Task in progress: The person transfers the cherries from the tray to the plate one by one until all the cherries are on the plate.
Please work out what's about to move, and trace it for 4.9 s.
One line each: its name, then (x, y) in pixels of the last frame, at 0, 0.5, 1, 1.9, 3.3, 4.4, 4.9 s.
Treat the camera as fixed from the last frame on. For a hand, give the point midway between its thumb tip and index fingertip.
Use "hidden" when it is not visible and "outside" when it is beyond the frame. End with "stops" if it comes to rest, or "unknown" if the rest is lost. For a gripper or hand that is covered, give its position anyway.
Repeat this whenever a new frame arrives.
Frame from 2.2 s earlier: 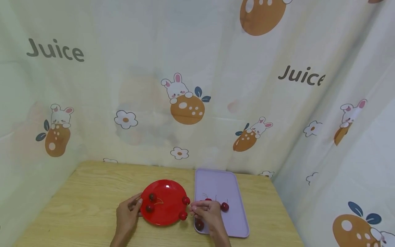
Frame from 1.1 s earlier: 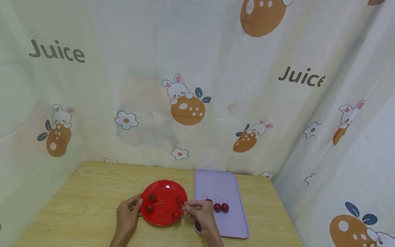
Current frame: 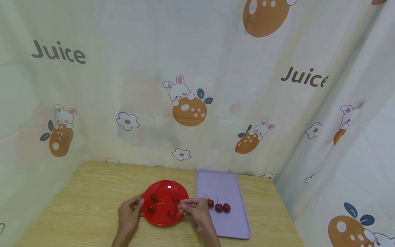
bright red cherry pair: (173, 207) (169, 207) (165, 207) (162, 207) stops
right hand: (187, 201) (183, 200) (179, 200) (176, 199) (174, 198) (175, 197) (183, 192)

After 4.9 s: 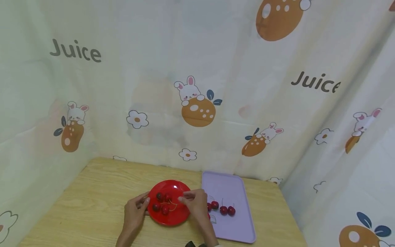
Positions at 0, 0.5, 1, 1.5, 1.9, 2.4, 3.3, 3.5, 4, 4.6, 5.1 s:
right hand: (188, 193) (201, 192) (216, 196) (226, 200) (227, 208) (222, 212) stops

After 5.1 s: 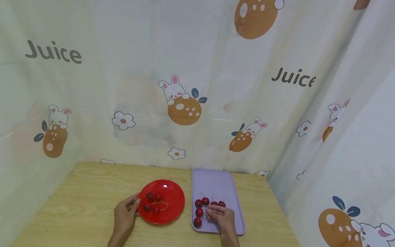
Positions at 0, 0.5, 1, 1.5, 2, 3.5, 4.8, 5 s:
dark red cherry pair: (199, 218) (200, 215) (200, 212) (198, 211) (195, 209) (187, 206) (182, 206) (182, 205)
right hand: (213, 205) (215, 204) (215, 203) (213, 201) (210, 200) (204, 199) (200, 197) (200, 197)

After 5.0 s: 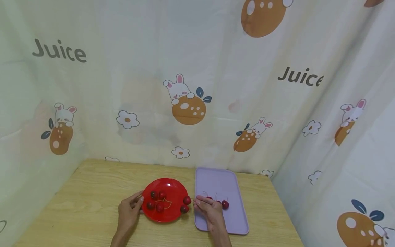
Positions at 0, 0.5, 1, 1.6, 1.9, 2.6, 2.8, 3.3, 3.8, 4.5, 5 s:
dark red cherry pair: (186, 204) (184, 204) (181, 204) (179, 206) (178, 206) (176, 206) (176, 206) (172, 205) (171, 206) (168, 206) (167, 206)
right hand: (203, 197) (201, 196) (199, 196) (197, 196) (196, 195) (193, 195) (192, 194) (189, 194) (186, 193) stops

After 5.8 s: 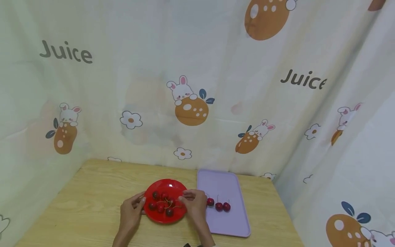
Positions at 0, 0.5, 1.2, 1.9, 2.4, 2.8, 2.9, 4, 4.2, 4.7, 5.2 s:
right hand: (188, 192) (196, 192) (207, 191) (221, 189) (230, 189) (235, 189) (235, 189) (235, 196) stops

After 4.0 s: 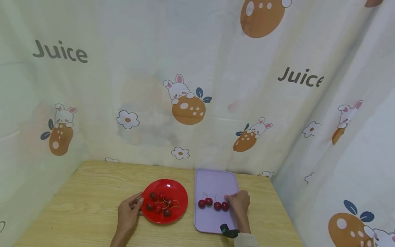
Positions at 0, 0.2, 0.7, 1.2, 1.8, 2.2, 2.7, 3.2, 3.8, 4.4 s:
single dark red cherry: (225, 206) (225, 206) (227, 207) (226, 208) (225, 206) (223, 204) (222, 203) (219, 201) (213, 201) (208, 201)
right hand: (234, 196) (234, 196) (234, 197) (234, 197) (233, 195) (233, 193) (232, 193) (230, 191) (224, 190) (218, 190)

